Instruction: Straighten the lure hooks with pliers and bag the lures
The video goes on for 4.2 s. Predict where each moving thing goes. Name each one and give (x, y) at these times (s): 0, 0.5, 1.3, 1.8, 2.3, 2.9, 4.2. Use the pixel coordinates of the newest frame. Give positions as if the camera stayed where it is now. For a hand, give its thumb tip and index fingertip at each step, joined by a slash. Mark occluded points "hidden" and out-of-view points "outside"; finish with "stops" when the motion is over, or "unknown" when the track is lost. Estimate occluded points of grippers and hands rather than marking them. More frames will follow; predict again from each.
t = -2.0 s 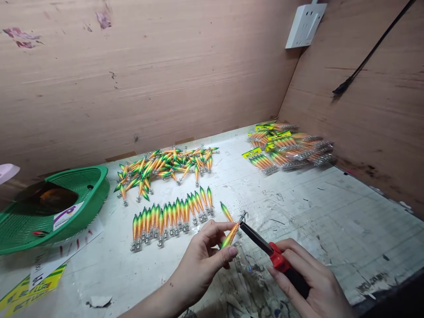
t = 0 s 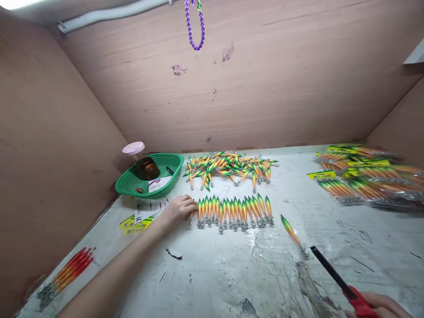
red and black pliers: hidden hidden (405, 310) outside outside outside (366, 311)
green and orange lure: (290, 231) (290, 231) (307, 233) (327, 263) (308, 257) (298, 248) (299, 253)
left hand: (193, 205)/(197, 210) (276, 221)/(283, 224) (307, 236)/(306, 240) (335, 261)/(329, 271) (314, 265)/(322, 259) (298, 258)/(315, 244) (303, 260)/(315, 258)

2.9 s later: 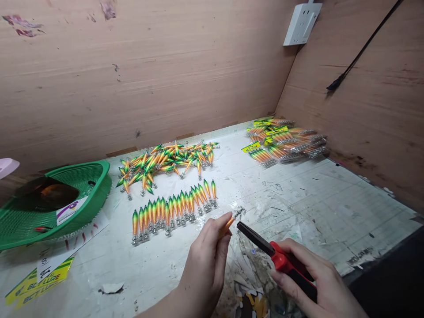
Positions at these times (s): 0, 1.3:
left hand: (226, 237)/(236, 219) (227, 238)/(239, 230)
right hand: (271, 269)/(272, 264) (265, 260)/(272, 270)

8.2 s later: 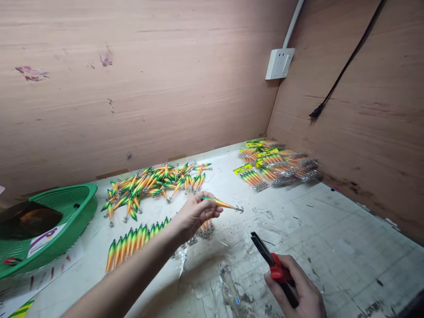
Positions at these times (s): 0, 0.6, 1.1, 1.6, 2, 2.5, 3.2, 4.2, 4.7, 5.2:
red and black pliers: hidden (276, 270) (274, 278) (276, 289) (274, 293) (273, 293) (270, 296) (259, 275) (261, 273) (264, 271)
green and orange lure: (220, 203) (235, 237) (231, 249) (224, 257) (220, 260) (218, 261) (214, 266) (219, 212) (213, 211) (213, 211)
left hand: (220, 203)/(212, 203) (242, 246)/(231, 234) (241, 251)/(241, 248) (230, 260)/(238, 249) (224, 264)/(234, 253) (223, 266)/(232, 255) (217, 270)/(229, 257) (219, 210)/(223, 217) (211, 179)/(206, 174) (198, 170)/(196, 172)

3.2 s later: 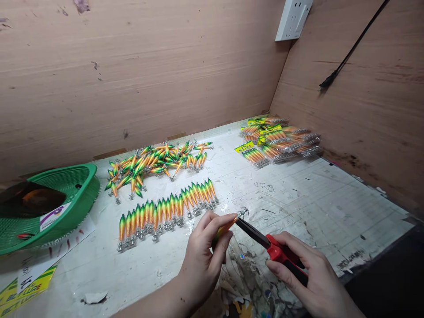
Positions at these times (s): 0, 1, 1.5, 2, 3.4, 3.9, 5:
red and black pliers: (274, 249) (261, 236) (263, 234) (266, 232) (250, 262) (249, 267) (250, 262)
green and orange lure: (225, 228) (223, 186) (217, 186) stops
green and orange lure: hidden hidden hidden (196, 153) (200, 240) (196, 243) (200, 239)
left hand: (226, 231)/(238, 220) (223, 184)/(227, 190) (213, 157)/(208, 153) (200, 148)/(199, 149) (201, 247)/(201, 223) (199, 249)/(210, 230) (195, 253)/(209, 227)
right hand: (267, 258)/(266, 251) (261, 243)/(263, 230) unknown

